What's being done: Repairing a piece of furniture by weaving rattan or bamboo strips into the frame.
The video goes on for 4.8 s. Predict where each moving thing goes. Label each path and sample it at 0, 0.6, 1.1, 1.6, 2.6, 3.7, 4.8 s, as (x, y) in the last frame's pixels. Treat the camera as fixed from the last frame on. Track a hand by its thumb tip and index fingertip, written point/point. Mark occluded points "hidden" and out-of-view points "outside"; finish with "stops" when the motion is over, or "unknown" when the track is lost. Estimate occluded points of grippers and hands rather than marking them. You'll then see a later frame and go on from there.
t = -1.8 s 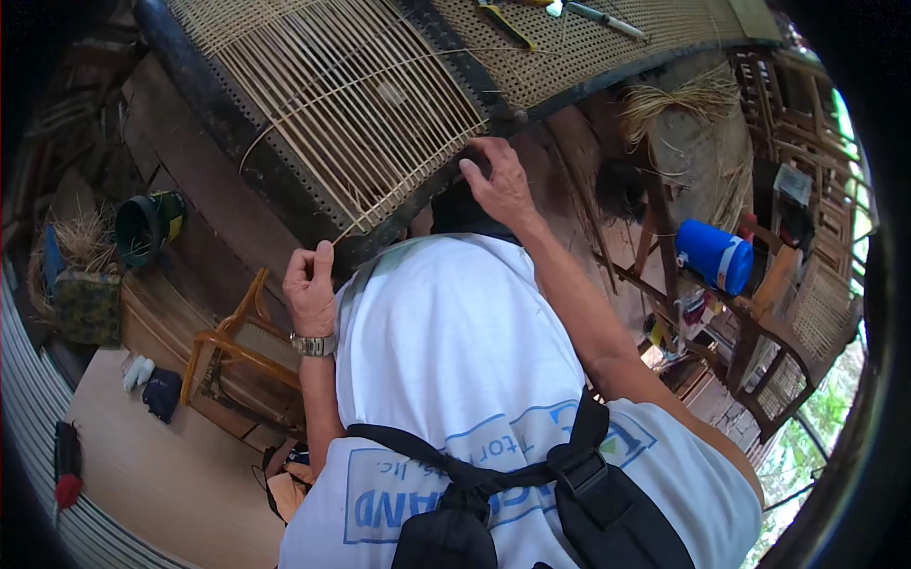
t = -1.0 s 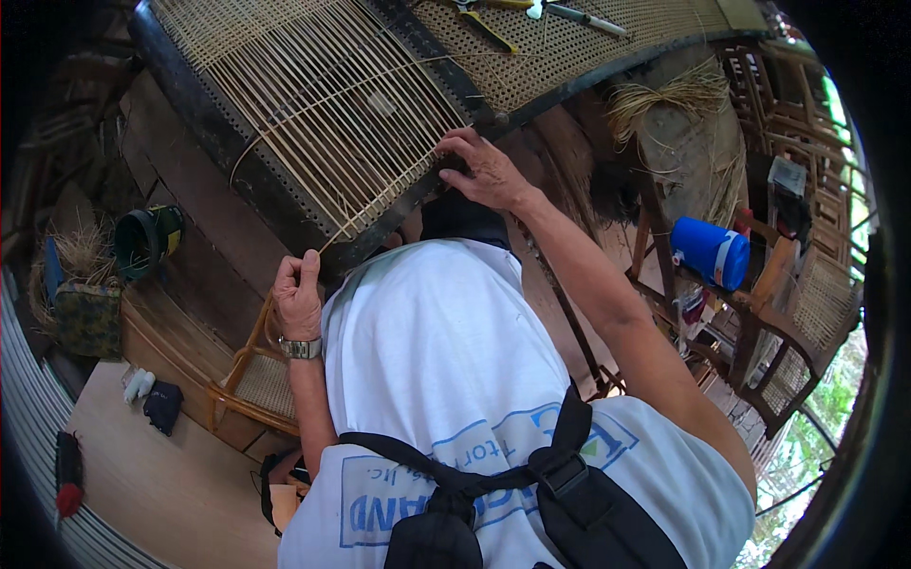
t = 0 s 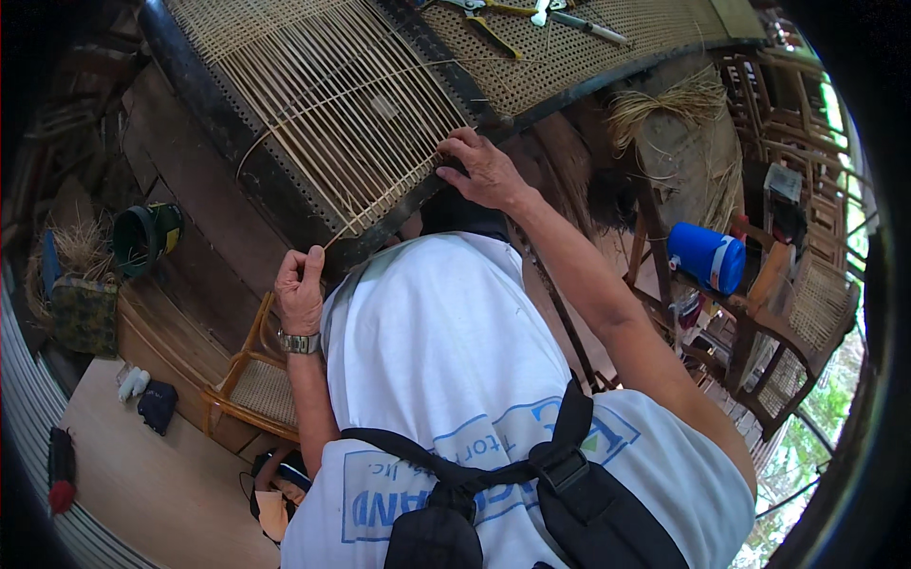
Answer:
left hand: (316, 249)/(314, 270) (309, 256)/(305, 279) (304, 259)/(302, 282) (306, 259)/(302, 281) (303, 262)/(299, 284) (304, 259)/(300, 280) (312, 251)/(302, 269)
right hand: (444, 172)/(444, 149) (457, 170)/(451, 146) (443, 162)/(437, 152) (458, 171)/(457, 143) (462, 169)/(463, 146) (457, 160)/(452, 144) (437, 172)/(438, 153)

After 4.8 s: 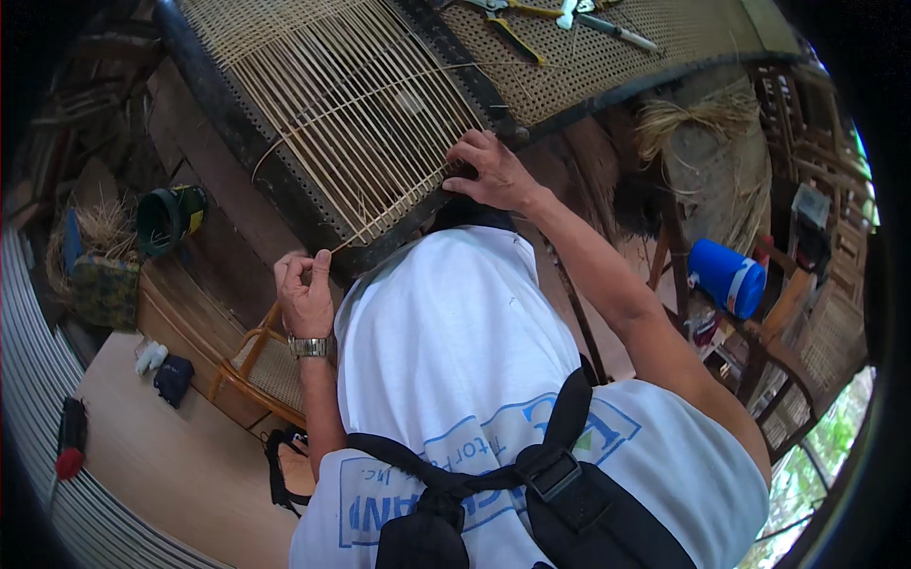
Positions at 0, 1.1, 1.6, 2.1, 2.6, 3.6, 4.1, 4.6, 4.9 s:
long thin rattan strip: (366, 228) (350, 231) (356, 233) (354, 234) (349, 235) (343, 241) (252, 306) (265, 289) (273, 278)
left hand: (326, 252)/(316, 267) (313, 259)/(312, 278) (321, 268)/(322, 284) (318, 265)/(320, 279) (318, 261)/(320, 278) (312, 261)/(314, 281) (169, 399)/(162, 383) (296, 275)/(295, 270) (307, 261)/(302, 254)
right hand: (453, 178)/(455, 159) (437, 212)/(423, 178) (439, 213)/(428, 184) (420, 225)/(401, 194) (408, 243)/(383, 205) (399, 239)/(371, 218) (326, 258)/(335, 250) (304, 276)/(316, 264) (315, 253)/(323, 244)

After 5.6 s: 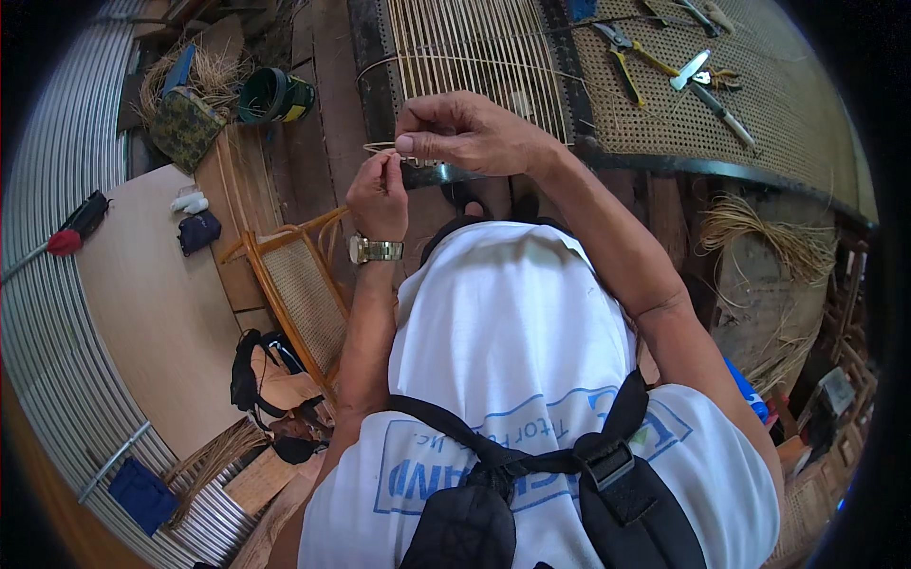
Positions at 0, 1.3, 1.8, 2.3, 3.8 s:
long thin rattan strip: (374, 147) (399, 176) (380, 193) (387, 190) (380, 235)
left hand: (391, 156)/(391, 152) (390, 178)/(387, 178) (383, 184)/(380, 181) (382, 186)/(380, 177) (392, 173)/(355, 159)
right hand: (401, 147)/(410, 151) (439, 215)/(428, 218) (480, 272)/(473, 267) (479, 267)/(472, 260) (432, 221)/(432, 205)

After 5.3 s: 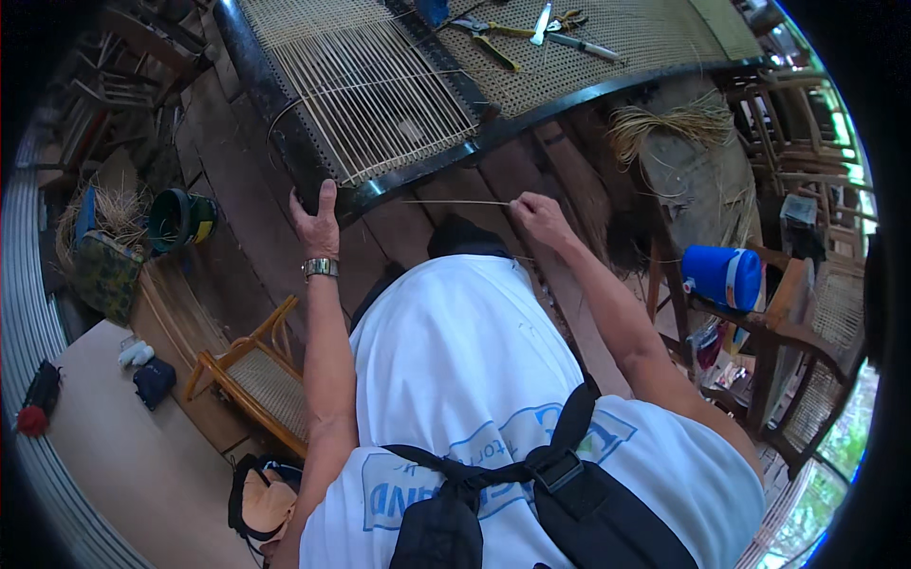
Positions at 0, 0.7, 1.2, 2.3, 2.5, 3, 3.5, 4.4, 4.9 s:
long thin rattan strip: (434, 202) (436, 223) (448, 238) (339, 279) (318, 264) (387, 164) stops
left hand: (326, 183)/(298, 185) (372, 217)/(391, 208) (398, 246)/(402, 238) (300, 333)/(303, 329) (260, 318)/(262, 315) (386, 210)/(369, 187) (366, 208)/(354, 189) (358, 185)/(362, 177) (400, 179)/(402, 167)
right hand: (511, 207)/(516, 211) (486, 246)/(496, 242) (476, 238)/(489, 238) (447, 133)/(448, 133) (473, 171)/(475, 170) (508, 198)/(506, 181) (417, 203)/(417, 163) (402, 206)/(414, 159) (486, 167)/(489, 148)

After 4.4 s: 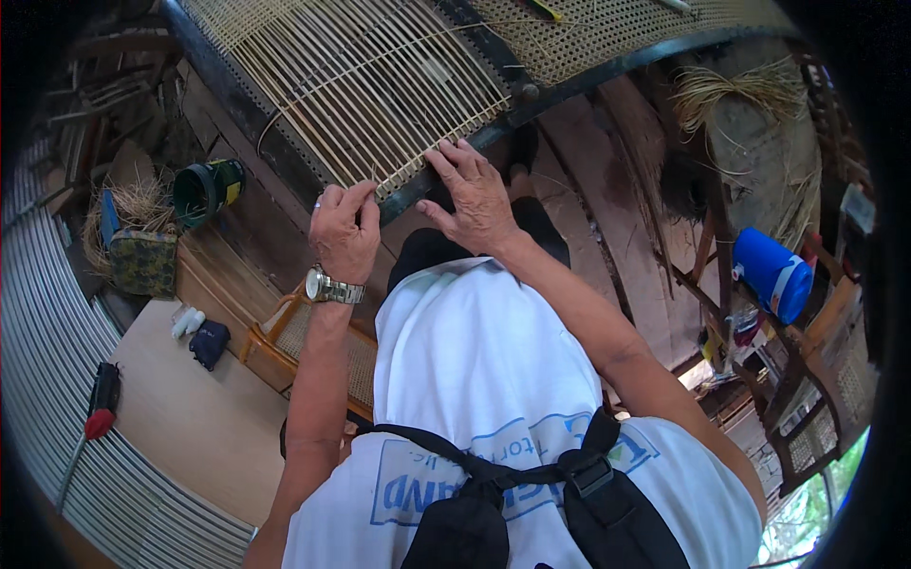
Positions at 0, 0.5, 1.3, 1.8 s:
left hand: (370, 198)/(373, 189) (417, 188)/(418, 174) (467, 128)/(460, 111) (477, 133)/(474, 121)
right hand: (426, 207)/(433, 154) (520, 163)/(524, 137) (551, 90)/(550, 80) (691, 96)/(690, 96)

